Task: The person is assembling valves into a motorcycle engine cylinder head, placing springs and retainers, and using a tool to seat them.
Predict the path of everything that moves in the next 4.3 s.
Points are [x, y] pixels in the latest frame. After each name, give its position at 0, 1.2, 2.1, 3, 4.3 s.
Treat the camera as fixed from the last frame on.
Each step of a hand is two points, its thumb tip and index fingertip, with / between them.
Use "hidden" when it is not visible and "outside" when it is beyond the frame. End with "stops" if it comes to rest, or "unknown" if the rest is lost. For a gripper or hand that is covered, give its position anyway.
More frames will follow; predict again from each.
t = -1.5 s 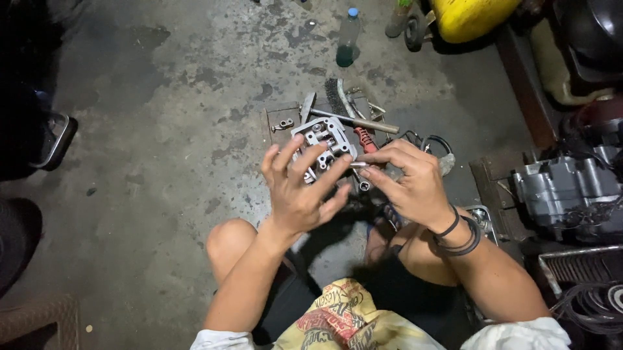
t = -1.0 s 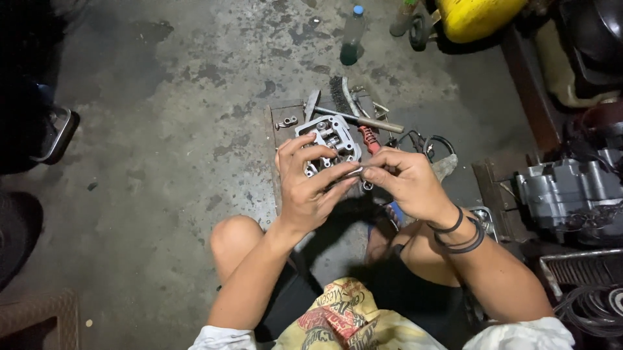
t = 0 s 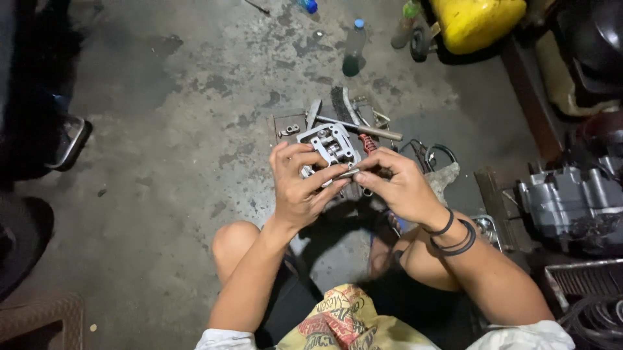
short steel rocker shaft pin: [349, 173] [360, 189] [362, 185] [350, 174] hidden
left hand: [345, 180]/[344, 168] [362, 201]/[359, 193] [368, 197]/[367, 186] [354, 182]/[346, 169] [304, 142]/[294, 135]
right hand: [357, 175]/[355, 169] [364, 188]/[359, 187] [366, 185]/[368, 189] [351, 183]/[348, 170] [347, 175]/[347, 162]

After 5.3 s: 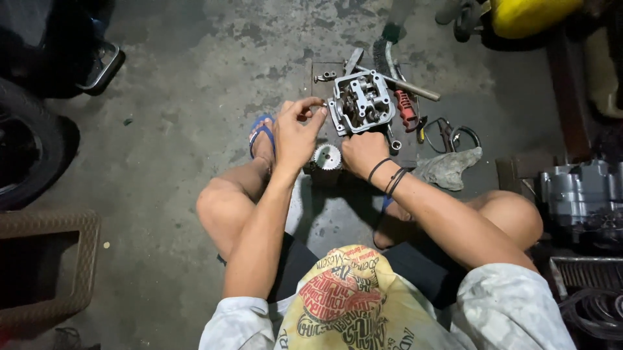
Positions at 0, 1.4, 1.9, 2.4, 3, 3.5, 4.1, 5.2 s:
short steel rocker shaft pin: hidden [397, 155] [537, 141] [548, 170] [573, 151] [497, 142] [372, 128] hidden
grey cloth rag: [447, 168] [447, 168] [447, 168] [447, 168] [562, 151] [508, 151] [374, 148] [360, 155]
left hand: [325, 112]/[321, 103] [340, 107]/[337, 96] [470, 175]/[477, 165] [406, 175]/[407, 164] [537, 137]/[529, 147] [492, 146]/[488, 147] [355, 127]/[349, 131] [354, 120]/[359, 131]
right hand: [346, 152]/[351, 146] [407, 174]/[390, 137] [532, 155]/[550, 131] [543, 180]/[556, 165] [577, 163]/[578, 140] [505, 156]/[472, 129] [379, 139]/[366, 113] [366, 134]/[372, 92]

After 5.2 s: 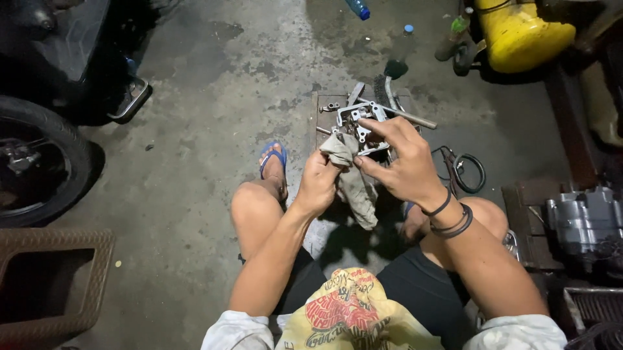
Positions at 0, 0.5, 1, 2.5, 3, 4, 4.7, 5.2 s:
short steel rocker shaft pin: hidden hidden [373, 140] [361, 154] [362, 146] [364, 146] [359, 153] [408, 115]
grey cloth rag: [351, 175] [347, 171] [352, 173] [342, 158] [351, 168] [352, 169] [349, 160] [312, 79]
left hand: [347, 145]/[352, 154] [343, 142]/[347, 153] [342, 148]/[356, 157] [341, 136]/[338, 143] [348, 146]/[346, 154] [359, 152]/[352, 148] [350, 150]/[345, 140] [299, 88]/[302, 77]
right hand: [358, 157]/[362, 120] [358, 159]/[354, 140] [377, 143]/[376, 125] [364, 158]/[362, 151] [369, 151]/[365, 145] [367, 151]/[367, 136] [362, 156]/[362, 145] [414, 119]/[424, 110]

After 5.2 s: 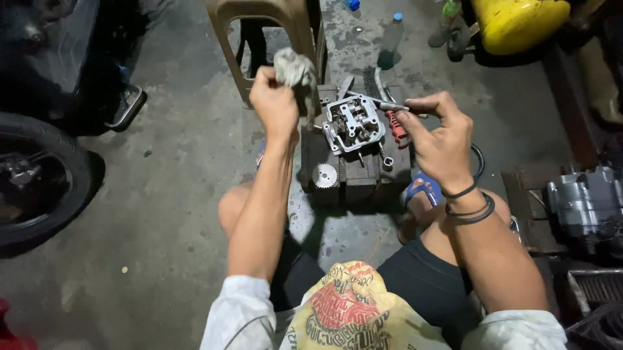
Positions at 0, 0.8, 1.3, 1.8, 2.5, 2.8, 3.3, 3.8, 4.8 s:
short steel rocker shaft pin: [393, 107] [413, 99] [391, 106] [368, 119] [359, 118] [356, 118] hidden hidden hidden
grey cloth rag: [297, 76] [323, 93] stops
aluminium cylinder head: [352, 123] [352, 123] [352, 123] [352, 123] [352, 123] [352, 123] [358, 125] [353, 126] [352, 136]
left hand: [285, 86]/[287, 75] [309, 111]/[315, 84] [379, 115]/[383, 99] [368, 124]/[368, 110] [361, 116]/[366, 130] [353, 121]/[364, 113] [335, 107]/[334, 104] [331, 103]/[331, 102] [326, 137]/[329, 134]
right hand: [399, 110]/[409, 101] [420, 102]/[429, 92] [403, 107]/[405, 97] [380, 122]/[381, 113] [415, 99]/[417, 86] [415, 104]/[415, 92] [372, 139]/[385, 133] [342, 154]/[379, 123] [375, 155]/[364, 100]

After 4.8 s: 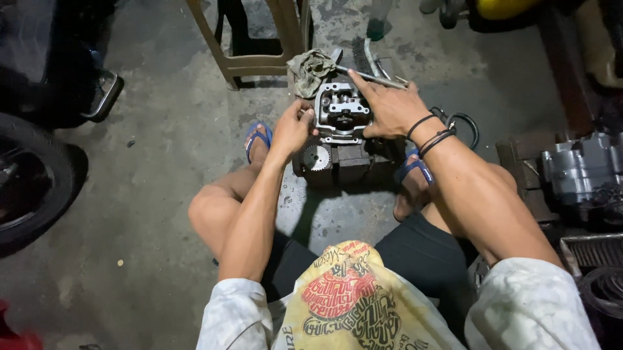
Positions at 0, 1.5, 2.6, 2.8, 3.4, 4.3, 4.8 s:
short steel rocker shaft pin: hidden [368, 98] [336, 111] [339, 111] stops
black oil bottle with nozzle: hidden [462, 79] [421, 64] stops
left hand: [314, 115]/[317, 112] [370, 109]/[364, 88] [337, 121]/[335, 100] [340, 121]/[337, 100] [345, 124]/[340, 102] stops
right hand: [366, 132]/[353, 72] [469, 66]/[491, 68] [421, 69]/[395, 64] [419, 68]/[389, 68] [411, 71]/[387, 74] stops

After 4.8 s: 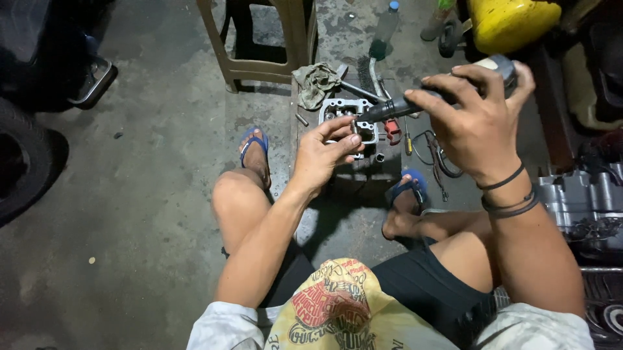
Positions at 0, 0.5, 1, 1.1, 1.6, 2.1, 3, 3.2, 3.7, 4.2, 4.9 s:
short steel rocker shaft pin: [354, 127] [354, 126] [346, 120] [340, 118] [332, 118] [334, 117] [336, 115] [339, 129] [348, 126] [339, 125] [342, 123]
black oil bottle with nozzle: [445, 91] [423, 110] [409, 136] [405, 140] [406, 141] [406, 141] hidden hidden hidden hidden hidden
left hand: [358, 139]/[354, 118] [358, 138]/[351, 114] [347, 133]/[343, 106] [340, 126]/[338, 101] [332, 116]/[334, 105] [307, 105]/[304, 96] [342, 123]/[326, 96] [350, 140]/[335, 107] [347, 138]/[339, 108] [340, 132]/[334, 106] [343, 124]/[327, 97]
right hand: [431, 95]/[410, 93] [419, 124]/[431, 88] [408, 146]/[420, 124] [403, 154]/[416, 129] [401, 155]/[415, 130] [429, 131]/[461, 83] [345, 134]/[356, 107] [347, 145]/[341, 117] [346, 134]/[348, 112] [343, 143]/[339, 119] [351, 124]/[358, 118]

